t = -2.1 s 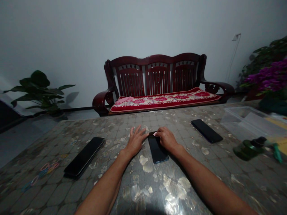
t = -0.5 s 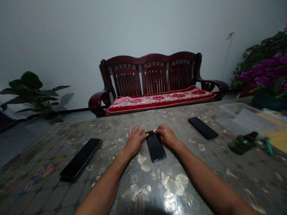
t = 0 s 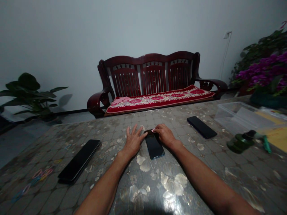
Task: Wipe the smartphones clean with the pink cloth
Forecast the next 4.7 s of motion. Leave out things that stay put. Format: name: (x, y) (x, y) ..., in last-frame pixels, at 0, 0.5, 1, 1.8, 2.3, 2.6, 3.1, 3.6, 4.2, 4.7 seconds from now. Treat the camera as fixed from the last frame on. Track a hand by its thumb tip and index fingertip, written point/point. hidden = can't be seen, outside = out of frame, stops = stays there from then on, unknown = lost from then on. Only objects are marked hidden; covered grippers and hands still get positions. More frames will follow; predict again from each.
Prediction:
pink cloth: (153, 130) (154, 129) (151, 130) (145, 132) (146, 132) (145, 132) (149, 134) (149, 138) (148, 140) (149, 145)
right hand: (156, 133)/(153, 132) (155, 131)/(153, 132) (152, 132)/(150, 132) (147, 132)/(145, 133) (148, 132)/(146, 133) (147, 133)/(146, 134) (151, 135)/(148, 136) (151, 139)/(147, 140) (151, 140)/(147, 142) (152, 144)/(148, 146)

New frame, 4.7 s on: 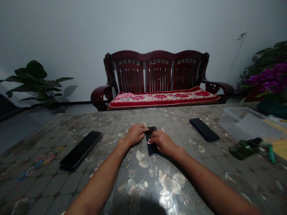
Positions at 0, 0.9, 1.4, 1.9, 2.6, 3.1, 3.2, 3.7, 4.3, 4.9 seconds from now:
pink cloth: (149, 142) (152, 139) (153, 138) (155, 138) (155, 139) (153, 145) (153, 144) (154, 142) (153, 145) (153, 145)
right hand: (153, 141)/(148, 143) (154, 140)/(150, 141) (157, 139)/(153, 139) (158, 139)/(154, 140) (160, 139)/(154, 141) (157, 145)/(152, 148) stops

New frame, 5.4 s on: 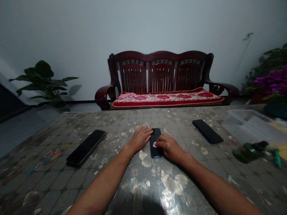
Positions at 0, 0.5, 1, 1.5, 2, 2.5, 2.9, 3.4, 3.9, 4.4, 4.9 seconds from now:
pink cloth: (155, 145) (155, 140) (156, 141) (157, 144) (158, 135) (156, 135) (157, 141) (157, 146) (157, 145) (161, 147) (161, 146)
right hand: (159, 145)/(155, 147) (158, 141)/(154, 143) (160, 141)/(155, 143) (161, 142)/(156, 146) (161, 136)/(157, 137) (161, 136)/(155, 137) (162, 140)/(156, 142) (160, 143)/(155, 146) (160, 141)/(156, 145) (163, 144)/(160, 148) (164, 144)/(160, 148)

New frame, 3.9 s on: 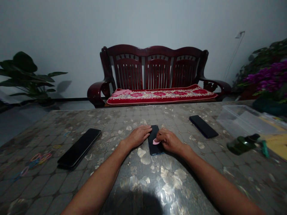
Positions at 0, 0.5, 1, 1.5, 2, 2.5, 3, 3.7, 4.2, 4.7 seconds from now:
pink cloth: (156, 142) (159, 144) (159, 143) (158, 140) (164, 151) (160, 152) (156, 153) (158, 154) (154, 154) (146, 150)
right hand: (159, 138)/(154, 142) (161, 141)/(158, 145) (163, 140)/(159, 145) (162, 138)/(158, 142) (169, 151)/(164, 155) (166, 151)/(160, 155) (162, 154)/(157, 156) (164, 154)/(158, 156) (160, 154)/(155, 156) (150, 150)/(145, 151)

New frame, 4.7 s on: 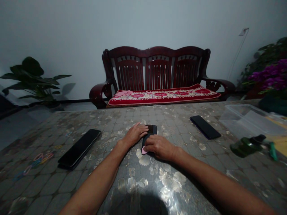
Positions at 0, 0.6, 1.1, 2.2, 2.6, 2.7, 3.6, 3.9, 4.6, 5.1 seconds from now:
pink cloth: (144, 150) (149, 144) (151, 142) (152, 138) (151, 132) (151, 134) (152, 130) (151, 135) (152, 131) (147, 134)
left hand: (146, 133)/(149, 131) (145, 132)/(146, 133) (145, 133)/(148, 130) (145, 133)/(148, 129) (145, 133)/(148, 129) (145, 133)/(148, 129) (144, 131)/(148, 129) (144, 132)/(147, 129) (143, 131)/(147, 129) (138, 129)/(146, 125)
right hand: (149, 151)/(144, 152) (153, 143)/(149, 145) (155, 141)/(151, 144) (156, 137)/(152, 140) (155, 134)/(150, 135) (155, 135)/(151, 137) (156, 132)/(152, 133) (154, 135)/(150, 137) (155, 131)/(152, 133) (150, 134)/(146, 135)

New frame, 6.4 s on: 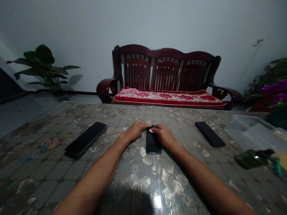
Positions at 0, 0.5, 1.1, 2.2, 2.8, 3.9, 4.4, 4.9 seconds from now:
pink cloth: (152, 130) (156, 131) (156, 134) (154, 135) (153, 131) (152, 130) (149, 136) (148, 141)
right hand: (153, 132)/(150, 132) (160, 134)/(155, 134) (161, 136)/(156, 135) (157, 137)/(153, 137) (156, 135)/(152, 135) (155, 131)/(152, 132) (151, 135)/(148, 136) (151, 142)/(148, 143)

